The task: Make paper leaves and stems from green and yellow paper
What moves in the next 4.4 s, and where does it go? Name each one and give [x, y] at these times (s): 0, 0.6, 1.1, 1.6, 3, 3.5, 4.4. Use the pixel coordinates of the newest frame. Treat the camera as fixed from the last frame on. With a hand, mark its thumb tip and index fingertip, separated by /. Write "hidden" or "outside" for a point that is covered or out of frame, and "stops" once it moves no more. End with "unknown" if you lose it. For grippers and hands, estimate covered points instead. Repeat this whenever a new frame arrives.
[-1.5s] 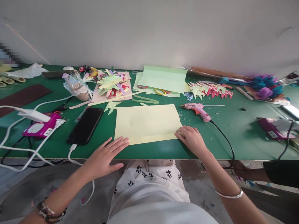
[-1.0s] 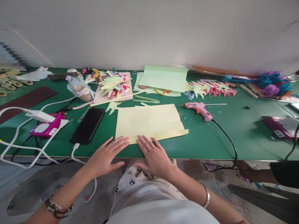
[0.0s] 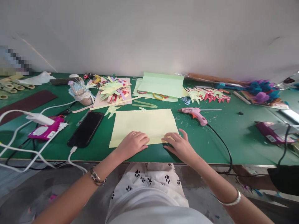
large yellow paper sheet: [145, 127] [144, 125] [132, 131] [131, 131] [140, 130] [145, 129] [146, 130]
left hand: [147, 146]/[147, 142] [157, 132]/[152, 136] [140, 129]/[138, 133] [153, 129]/[148, 134] [141, 142]/[138, 146] [142, 140]/[140, 142] [120, 161]/[119, 142]
right hand: [166, 143]/[164, 140] [159, 130]/[161, 135] [187, 120]/[184, 125] [157, 130]/[161, 135] [169, 137]/[168, 139] [153, 141]/[157, 144] [168, 154]/[169, 136]

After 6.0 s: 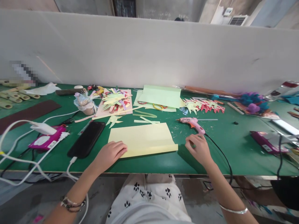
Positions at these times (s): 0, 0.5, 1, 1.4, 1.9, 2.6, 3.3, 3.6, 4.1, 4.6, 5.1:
large yellow paper sheet: [142, 139] [141, 141] [154, 140] [150, 142] [149, 139] [131, 142] [137, 149] [149, 146] [153, 136] [149, 139] [150, 143]
left hand: [128, 149]/[127, 152] [145, 152]/[144, 155] [117, 148]/[115, 155] [140, 150]/[145, 143] [145, 147]/[139, 151] [119, 141]/[123, 146] [129, 146]/[122, 151] [90, 137]/[86, 144] [125, 155]/[127, 142] [121, 159]/[122, 159] [119, 164]/[121, 161]
right hand: [186, 140]/[184, 144] [152, 151]/[153, 155] [167, 149]/[168, 153] [160, 145]/[161, 149] [151, 145]/[153, 150] [186, 131]/[184, 135] [156, 147]/[163, 152] [175, 144]/[177, 150] [167, 150]/[162, 147] [159, 153]/[157, 150] [152, 162]/[149, 161]

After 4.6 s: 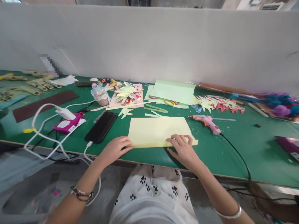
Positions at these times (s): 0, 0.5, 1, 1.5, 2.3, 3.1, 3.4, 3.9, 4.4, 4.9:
large yellow paper sheet: [160, 132] [161, 135] [159, 133] [160, 134] [159, 133] [158, 132] [149, 143] [148, 156] [158, 155] [153, 154]
left hand: [132, 147]/[132, 148] [130, 152]/[131, 150] [132, 148]/[132, 149] [132, 145]/[126, 150] [137, 160]/[140, 148] [143, 150]/[144, 141] [143, 167]/[142, 166] [157, 107]/[157, 99] [156, 102]/[153, 109] [154, 102]/[152, 108]
right hand: [169, 147]/[167, 143] [162, 154]/[158, 153] [136, 146]/[137, 149] [136, 145]/[141, 146] [158, 143]/[161, 143] [183, 145]/[178, 140] [185, 139]/[179, 141] [168, 117]/[162, 121] [155, 106]/[162, 109] [156, 104]/[157, 107]

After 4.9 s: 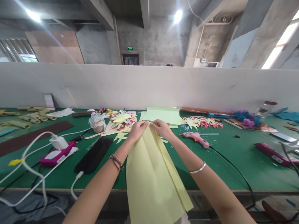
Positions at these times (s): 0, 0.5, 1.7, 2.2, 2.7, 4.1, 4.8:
left hand: [149, 122]/[148, 128] [147, 122]/[147, 127] [154, 121]/[149, 128] [155, 121]/[149, 128] [149, 119]/[145, 127] [148, 123]/[148, 124] [147, 120]/[149, 123]
right hand: [151, 124]/[153, 127] [157, 121]/[159, 126] [157, 123]/[159, 131] [158, 126]/[160, 132] [160, 128]/[161, 136] [153, 129]/[153, 129] [156, 127]/[158, 134]

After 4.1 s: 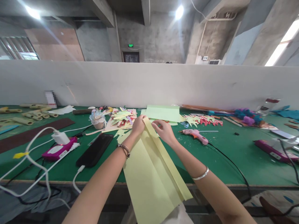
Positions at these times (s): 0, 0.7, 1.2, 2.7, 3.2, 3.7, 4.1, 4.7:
large yellow paper sheet: [150, 171] [150, 172] [147, 168] [144, 160] [142, 159] [139, 155] [137, 153] [132, 149]
long yellow paper strip: [168, 161] [172, 165] [168, 158] [166, 149] [169, 147] [164, 150] [163, 142] [165, 137]
left hand: [147, 119]/[147, 121] [146, 117]/[148, 120] [139, 113]/[141, 114] [136, 107]/[137, 109] [136, 105]/[135, 107] [133, 104]/[134, 106] [129, 103]/[129, 104] [125, 100]/[125, 101]
right hand: [152, 125]/[152, 125] [155, 123]/[157, 130] [161, 125]/[162, 134] [159, 127]/[164, 137] [153, 133]/[157, 140] [155, 133]/[159, 138] [163, 132]/[165, 140] [158, 136]/[161, 144]

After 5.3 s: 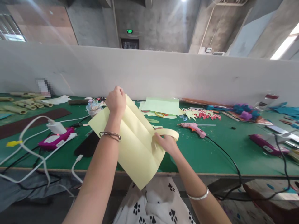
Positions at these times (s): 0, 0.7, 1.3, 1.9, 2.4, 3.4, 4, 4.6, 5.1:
large yellow paper sheet: [131, 139] [130, 139] [129, 138] [129, 137] [128, 137] [128, 135] [127, 134] [135, 126] [161, 99]
long yellow paper strip: [166, 132] [165, 127] [169, 134] [170, 129] [172, 126] [180, 133] [184, 127] [164, 136] [148, 144]
left hand: [120, 90]/[121, 92] [118, 89]/[119, 91] [115, 89]/[116, 89] [114, 88]/[117, 89] [114, 88]/[116, 89] [110, 87]/[113, 89] [104, 83]/[109, 86] [122, 77]/[125, 80] [104, 138]/[97, 126]
right hand: [156, 133]/[155, 134] [159, 132]/[164, 140] [159, 135]/[160, 139] [158, 134]/[162, 137] [163, 131]/[169, 141] [173, 133]/[172, 143] [171, 135]/[172, 139] [149, 124]/[151, 133] [167, 102]/[166, 103]

